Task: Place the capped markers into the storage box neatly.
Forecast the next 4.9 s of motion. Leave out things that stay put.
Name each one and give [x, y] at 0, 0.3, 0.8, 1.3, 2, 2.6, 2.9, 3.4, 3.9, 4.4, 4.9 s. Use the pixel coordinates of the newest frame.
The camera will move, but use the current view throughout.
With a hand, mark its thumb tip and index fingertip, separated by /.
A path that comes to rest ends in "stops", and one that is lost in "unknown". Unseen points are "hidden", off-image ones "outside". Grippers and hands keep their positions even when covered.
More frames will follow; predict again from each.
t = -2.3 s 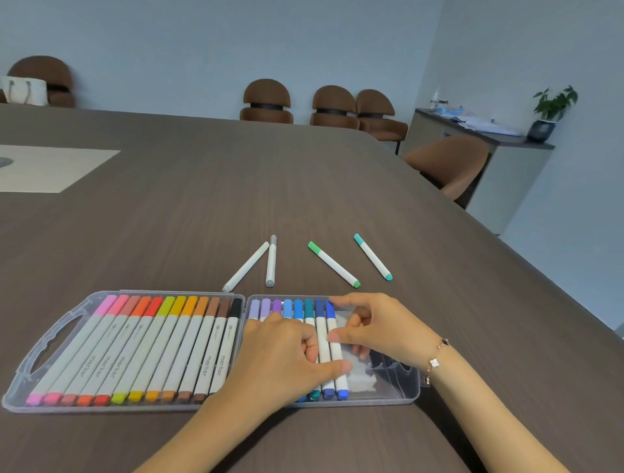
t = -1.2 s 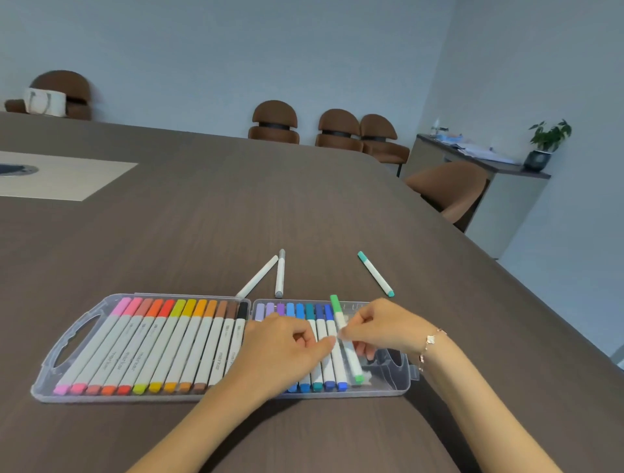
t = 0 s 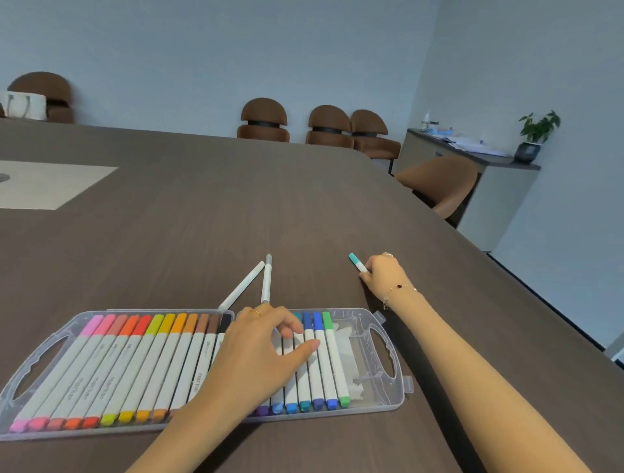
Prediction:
teal-capped marker: [364, 270] [364, 324] [347, 356] stops
white-capped marker: [242, 286] [242, 286] [242, 286] [242, 286] [236, 292] [333, 297] [362, 348] [364, 356] [358, 357] stops
gray-capped marker: [267, 279] [267, 279] [267, 279] [267, 279] [267, 279] [267, 279] [267, 279] [267, 279] [267, 279] [307, 264] [372, 337]
left hand: [322, 339]/[307, 332] [341, 367]/[330, 365] [369, 366]/[319, 375] [367, 369]/[320, 374] [211, 290]/[202, 308] [242, 285]/[244, 296] [365, 359]/[343, 357] [381, 359]/[338, 364] [274, 294]/[259, 314] [259, 293]/[258, 305] [365, 373]/[387, 354]
right hand: [359, 273]/[369, 275] [355, 313]/[348, 276] [331, 344]/[335, 326] [333, 353]/[330, 330] [251, 278]/[238, 275] [336, 295]/[329, 287] [364, 338]/[355, 333] [360, 357]/[345, 325] [304, 265]/[301, 269] [296, 251]/[304, 232] [365, 322]/[360, 289]

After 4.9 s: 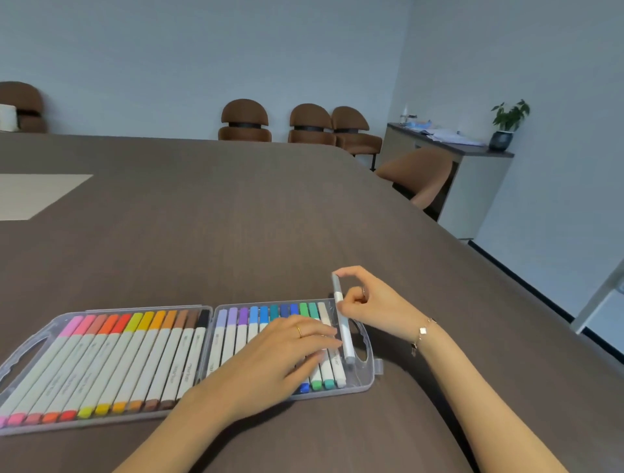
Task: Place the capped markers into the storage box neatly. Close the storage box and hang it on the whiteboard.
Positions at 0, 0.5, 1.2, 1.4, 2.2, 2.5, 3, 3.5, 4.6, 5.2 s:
gray-capped marker: [343, 319] [343, 342] [339, 328] [339, 328] [339, 328] hidden hidden hidden hidden hidden
clear plastic marker case: [192, 359] [192, 359] [192, 359] [203, 352] [213, 314] [218, 291] [210, 280] [223, 268] [226, 267] [368, 280]
left hand: [332, 350]/[354, 332] [345, 379]/[364, 353] [222, 287]/[231, 262] [8, 338]/[19, 359] [75, 184]/[124, 186] [217, 200]/[236, 181] [196, 187]/[202, 166] [194, 197]/[199, 177] [207, 225]/[192, 173] [324, 297]/[326, 248]
right hand: [336, 305]/[331, 276] [335, 326]/[331, 293] [362, 293]/[364, 313] [362, 309]/[363, 330] [355, 240]/[331, 236] [253, 228]/[284, 195] [240, 223]/[244, 194] [272, 215]/[274, 194] [274, 213]/[273, 189] [390, 324]/[414, 305]

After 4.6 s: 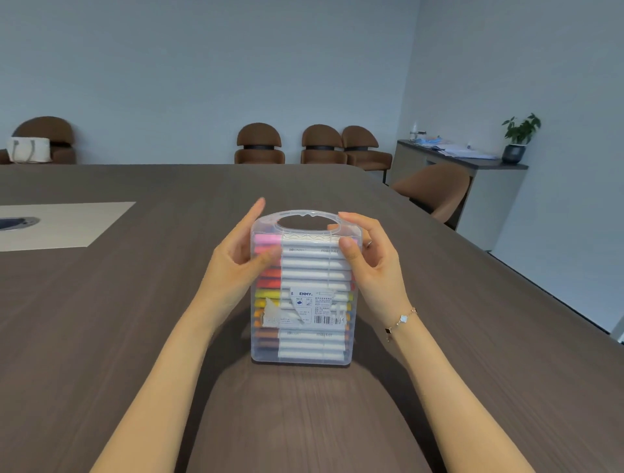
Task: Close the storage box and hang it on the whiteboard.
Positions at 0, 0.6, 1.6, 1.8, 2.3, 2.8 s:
clear plastic marker case: [304, 288] [435, 299] outside outside outside outside
left hand: [282, 250]/[267, 205] [389, 314]/[385, 268] outside outside outside outside
right hand: [341, 238]/[339, 217] [454, 338]/[472, 319] outside outside outside outside

